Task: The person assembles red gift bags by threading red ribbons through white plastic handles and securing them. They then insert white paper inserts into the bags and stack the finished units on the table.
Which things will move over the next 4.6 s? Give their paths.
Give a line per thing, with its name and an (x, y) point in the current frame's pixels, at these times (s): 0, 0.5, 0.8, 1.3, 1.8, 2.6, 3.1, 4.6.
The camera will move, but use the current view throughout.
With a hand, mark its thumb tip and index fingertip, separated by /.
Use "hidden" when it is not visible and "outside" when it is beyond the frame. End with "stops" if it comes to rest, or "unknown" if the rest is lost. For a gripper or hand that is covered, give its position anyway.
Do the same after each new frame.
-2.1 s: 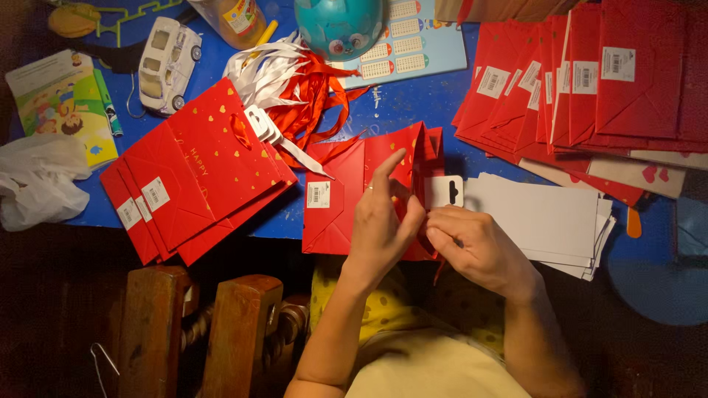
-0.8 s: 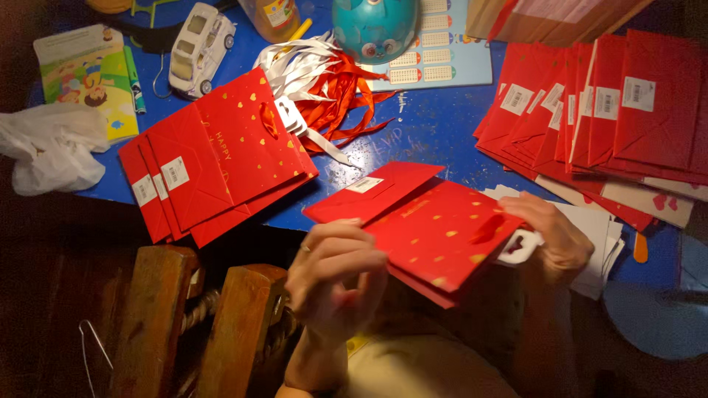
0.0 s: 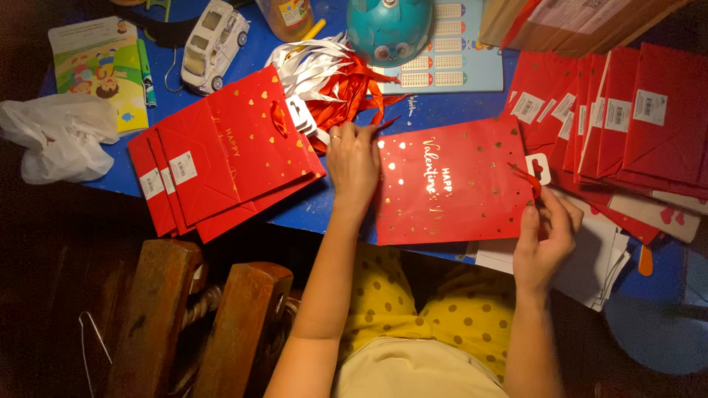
red satin ribbon: hidden hidden hidden (401, 182) (407, 185) (612, 288) (555, 267) (574, 254)
left hand: (373, 139)/(372, 129) (373, 135)/(364, 129) (391, 130)/(383, 126) (453, 184)/(449, 182) (460, 194)/(456, 191) (481, 216)/(474, 209) (476, 209)/(475, 202) (488, 209)/(479, 200)
right hand: (531, 207)/(543, 188) (527, 218)/(544, 193) (521, 212)/(547, 190) (507, 220)/(534, 197) (511, 213)/(541, 187) unknown

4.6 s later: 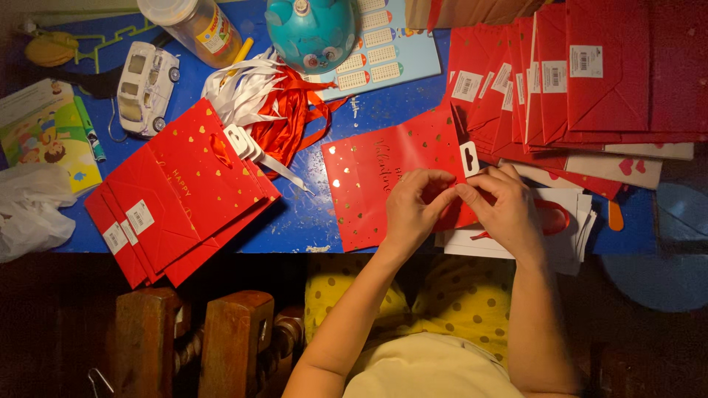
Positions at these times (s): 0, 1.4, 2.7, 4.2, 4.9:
red Valentine's gift bag: (396, 177) (383, 185) (372, 189) stops
red satin ribbon: (548, 219) (400, 183) (430, 194) (432, 182) (437, 196)
left hand: (456, 190)/(447, 183) (350, 141)/(355, 137) (423, 155)/(422, 148) (434, 196)/(422, 154) (422, 197)/(414, 168)
right hand: (456, 189)/(464, 185) (449, 204)/(439, 196) (440, 163)/(440, 148) (459, 147)/(456, 131) (439, 215)/(440, 186)

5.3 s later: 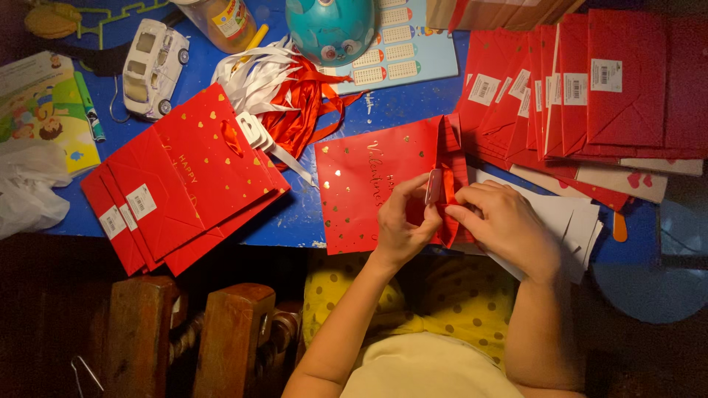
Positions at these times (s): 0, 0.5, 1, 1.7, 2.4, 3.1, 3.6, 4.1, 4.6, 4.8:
red Valentine's gift bag: (385, 184) (381, 184) (396, 179) (388, 192) (423, 185) (427, 152) (412, 147) (418, 146) stops
red satin ribbon: (446, 205) (442, 185) (435, 207) (414, 220) (483, 182) hidden hidden hidden hidden hidden
left hand: (432, 203)/(425, 174) (431, 201)/(421, 173) (440, 223)/(448, 179) (425, 229)/(428, 189) (411, 236)/(420, 216) (342, 191)/(323, 169) (408, 185)/(404, 158) (373, 145)/(373, 140) (380, 146)/(378, 141) (383, 147)/(380, 131)
right hand: (451, 212)/(456, 203) (458, 185)/(450, 167) (467, 204)/(460, 187) (488, 199)/(491, 174) (502, 205)/(502, 163) (499, 191)/(496, 188) (464, 170)/(476, 138) (378, 17)/outside (370, 12)/(376, 4) (371, 9)/(376, 7)

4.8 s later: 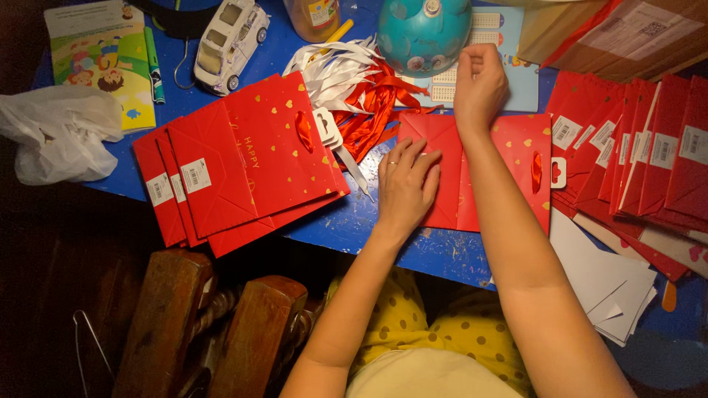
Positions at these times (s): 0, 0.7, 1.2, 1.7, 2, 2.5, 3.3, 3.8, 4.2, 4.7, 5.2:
red Valentine's gift bag: (472, 171) (473, 171) (467, 180) (466, 185) (466, 187) (465, 186) (462, 182) stops
left hand: (436, 166)/(437, 150) (446, 176)/(432, 140) (455, 206)/(442, 161) (452, 209)/(428, 154) (453, 211)/(427, 154) (452, 209)/(427, 154) (450, 206)/(430, 155) (449, 204)/(435, 158) (448, 199)/(457, 168) (453, 206)/(461, 177) (460, 211)/(459, 192)
right hand: (462, 27)/(467, 27) (462, 142)/(465, 144) (460, 170)/(467, 173) (455, 180)/(464, 183) (453, 185)/(466, 186) (451, 184)/(465, 182) (446, 180)/(462, 158) (459, 165)/(466, 154) (466, 154)/(469, 152) stops

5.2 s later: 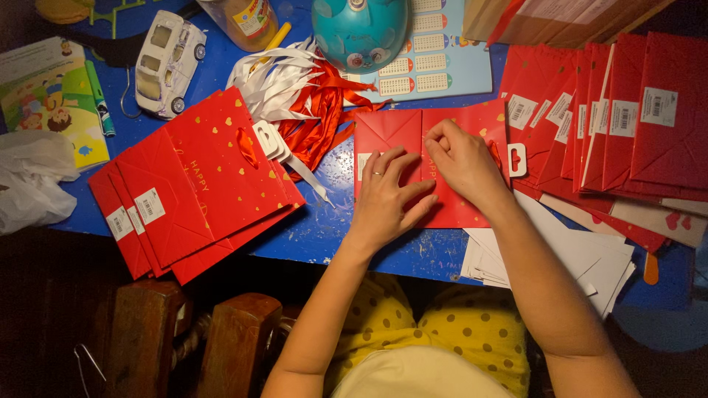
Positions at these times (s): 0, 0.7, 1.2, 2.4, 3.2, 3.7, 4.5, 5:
red Valentine's gift bag: (430, 167) (430, 167) (430, 167) (430, 163) (349, 186) (190, 190) stops
left hand: (434, 202)/(430, 183) (436, 205)/(433, 190) (440, 205)/(425, 163) (445, 229)/(434, 176) (413, 220)/(418, 210) (276, 223)/(290, 200) (506, 258)/(505, 207) (514, 221)/(498, 198)
right hand: (431, 142)/(434, 142) (429, 143)/(433, 142) (429, 143)/(433, 143) (429, 143)/(438, 110) (452, 115)/(454, 97) (438, 122)/(438, 109) (493, 149)/(491, 133) (568, 149)/(623, 126)

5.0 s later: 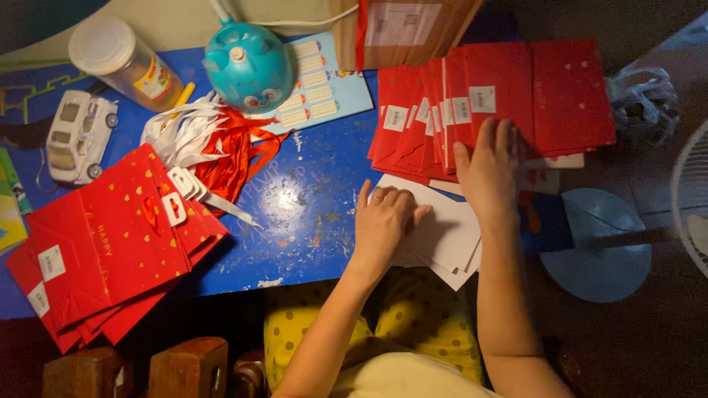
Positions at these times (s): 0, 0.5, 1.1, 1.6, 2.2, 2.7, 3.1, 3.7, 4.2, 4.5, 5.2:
red Valentine's gift bag: (535, 97) (522, 105) (522, 104) (443, 157) (350, 184) (339, 187) (325, 201) (291, 191) (308, 179) (306, 197) (306, 197)
white paper insert: (431, 224) (431, 224) (431, 224) (431, 224) (431, 224) (431, 224) (431, 224) (431, 224) (431, 224) (436, 223) (452, 229)
left hand: (432, 211)/(415, 195) (477, 152)/(466, 117) (453, 128)/(454, 105) (380, 164)/(380, 128) (331, 209)/(315, 179) (391, 198)/(372, 174) (367, 203)/(356, 202) (281, 223)/(275, 207) (360, 249)/(331, 190) (423, 286)/(423, 248) (426, 285)/(430, 256)
right hand: (457, 143)/(491, 117) (449, 153)/(465, 126) (460, 144)/(464, 128) (423, 193)/(434, 164) (381, 219)/(396, 177) (391, 210)/(395, 182) (388, 220)/(379, 209) (294, 214)/(288, 209) (424, 222)/(438, 202) (421, 246)/(453, 198) (487, 234)/(491, 223)

